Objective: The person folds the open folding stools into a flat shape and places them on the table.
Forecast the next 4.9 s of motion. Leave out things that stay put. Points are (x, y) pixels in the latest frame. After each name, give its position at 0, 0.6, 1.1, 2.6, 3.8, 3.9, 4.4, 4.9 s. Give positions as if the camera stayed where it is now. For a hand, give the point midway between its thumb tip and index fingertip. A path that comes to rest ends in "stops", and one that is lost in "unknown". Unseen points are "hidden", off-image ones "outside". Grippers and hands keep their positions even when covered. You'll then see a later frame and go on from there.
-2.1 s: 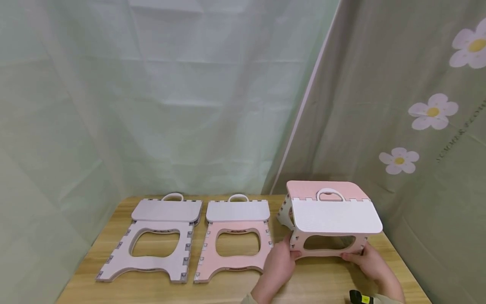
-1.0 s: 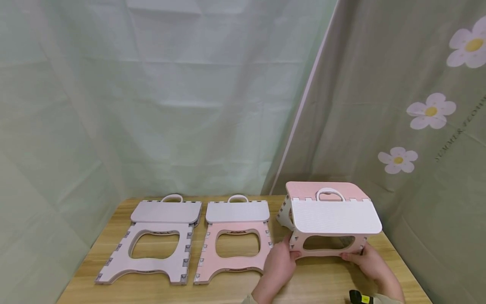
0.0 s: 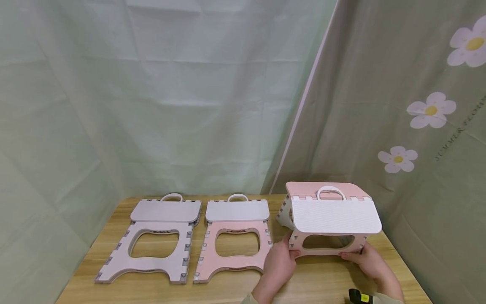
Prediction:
pink and white folding stool: (330, 220) (331, 220) (331, 220) (331, 221) (337, 228) stops

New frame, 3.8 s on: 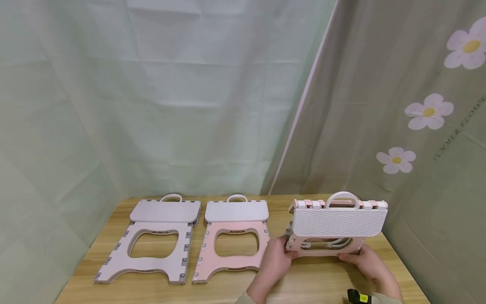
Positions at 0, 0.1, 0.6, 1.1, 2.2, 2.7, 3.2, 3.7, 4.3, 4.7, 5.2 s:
pink and white folding stool: (336, 228) (336, 228) (335, 227) (335, 227) (336, 227) (328, 219) (319, 226) (316, 232) stops
left hand: (289, 249) (289, 249) (284, 242) (286, 239) (288, 238) (288, 236) (285, 239) (289, 248) (286, 246) (286, 248) (288, 251)
right hand: (331, 253) (332, 253) (341, 246) (341, 246) (341, 247) (343, 242) (344, 247) (344, 249) (343, 252) stops

